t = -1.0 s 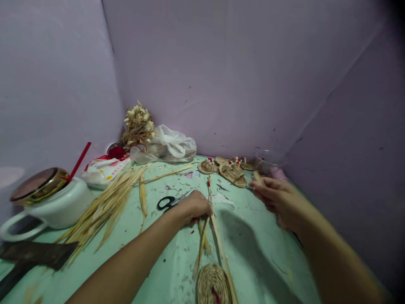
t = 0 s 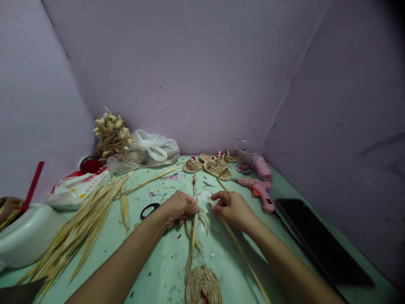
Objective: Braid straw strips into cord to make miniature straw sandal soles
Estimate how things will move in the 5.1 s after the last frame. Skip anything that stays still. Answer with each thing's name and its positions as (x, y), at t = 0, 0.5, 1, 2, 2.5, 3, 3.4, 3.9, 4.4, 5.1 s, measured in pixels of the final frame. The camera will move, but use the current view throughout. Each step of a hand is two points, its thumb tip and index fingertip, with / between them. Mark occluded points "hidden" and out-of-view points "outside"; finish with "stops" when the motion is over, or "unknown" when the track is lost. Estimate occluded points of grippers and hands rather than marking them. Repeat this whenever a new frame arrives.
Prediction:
left hand: (203, 209)/(196, 211) (206, 208)/(196, 211) (201, 209)/(196, 210) (196, 218)/(196, 221) (195, 201)/(197, 204) (198, 210)/(199, 211) (199, 211)/(199, 213) (202, 210)/(199, 214) (198, 213)/(200, 216) (196, 214)/(194, 219)
right hand: (210, 211)/(209, 205) (203, 208)/(204, 218) (199, 209)/(198, 216) (201, 211)/(202, 214) (202, 206)/(204, 211) (201, 208)/(204, 213) (203, 208)/(203, 212) (199, 209)/(205, 212) (202, 208)/(206, 209) (200, 212)/(203, 213)

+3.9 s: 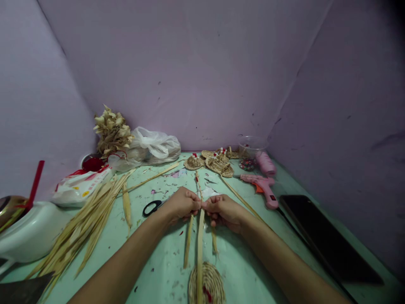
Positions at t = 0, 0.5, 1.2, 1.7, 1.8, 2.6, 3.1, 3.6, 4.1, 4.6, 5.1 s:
left hand: (203, 207)/(200, 211) (200, 210)/(201, 213) (197, 210)/(196, 215) (213, 235)/(211, 239) (206, 214)/(202, 222) (204, 207)/(200, 212) (204, 213)/(203, 215) (201, 211)/(200, 211) (201, 212)/(200, 214) (196, 215)/(197, 220) (209, 229)/(209, 228)
right hand: (201, 206)/(207, 209) (203, 205)/(207, 206) (201, 208)/(205, 210) (202, 203)/(207, 207) (203, 203)/(207, 206) (205, 206)/(205, 210) (210, 211)/(211, 216) (206, 215)/(205, 220) (203, 211)/(205, 213) (206, 213)/(209, 214) (207, 213)/(208, 213)

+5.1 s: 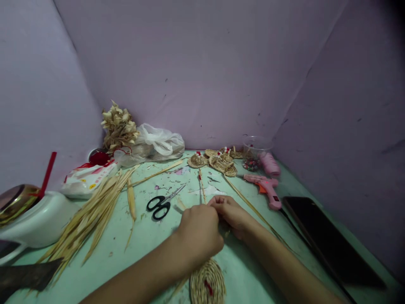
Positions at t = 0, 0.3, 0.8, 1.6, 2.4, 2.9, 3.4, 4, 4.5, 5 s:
braided straw cord: (203, 198) (205, 201) (204, 200) (204, 203) stops
long straw strip: (258, 213) (258, 213) (258, 213) (258, 213) (258, 213) (258, 213) (244, 191) (182, 244) (174, 246) (182, 248)
left hand: (212, 225)/(212, 225) (204, 203)/(207, 201) (207, 212)/(204, 209) (205, 211)/(202, 210) (201, 214)/(199, 216) (209, 179)/(211, 179) (224, 159)/(222, 165) (192, 208)/(191, 209) (187, 207)/(191, 209) (201, 209)/(199, 212)
right hand: (210, 209)/(211, 210) (208, 206)/(211, 210) (211, 210)/(209, 211) (208, 221)/(209, 226) (204, 210)/(208, 211) (204, 213)/(204, 215) (204, 213)/(203, 213) (206, 212)/(207, 212) stops

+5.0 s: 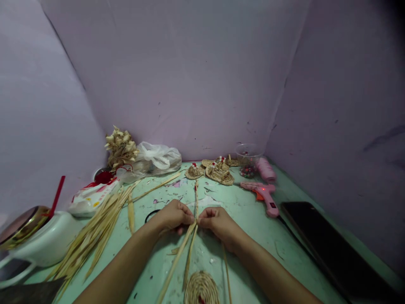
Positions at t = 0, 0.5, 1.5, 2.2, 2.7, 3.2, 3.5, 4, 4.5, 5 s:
long straw strip: (175, 262) (193, 260) (235, 266) hidden hidden hidden hidden hidden hidden hidden
black smartphone: (326, 250) (326, 250) (326, 250) (326, 250) (326, 250) (324, 242) (320, 239) (359, 223) (356, 231) (352, 238)
right hand: (199, 223)/(200, 223) (198, 221)/(201, 222) (198, 227)/(200, 222) (206, 229)/(203, 233) (202, 237)/(201, 242) (326, 253)/(344, 257) (316, 248)/(318, 233) (364, 229)/(342, 220) unknown

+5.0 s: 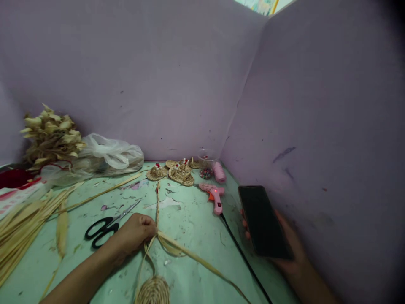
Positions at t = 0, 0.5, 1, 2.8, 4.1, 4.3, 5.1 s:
black smartphone: (264, 221) (263, 223) (259, 222) (259, 233) stops
left hand: (158, 231)/(154, 237) (158, 231)/(154, 236) (159, 231)/(154, 237) (155, 227)/(151, 233) (149, 239)/(146, 246) (155, 245)/(157, 246) (164, 227)/(163, 234)
right hand: (270, 210)/(250, 207) (269, 211)/(249, 208) (265, 213)/(246, 211) (159, 225)/(159, 232) (155, 231)/(154, 235) (157, 233)/(155, 231) (160, 233)/(159, 233)

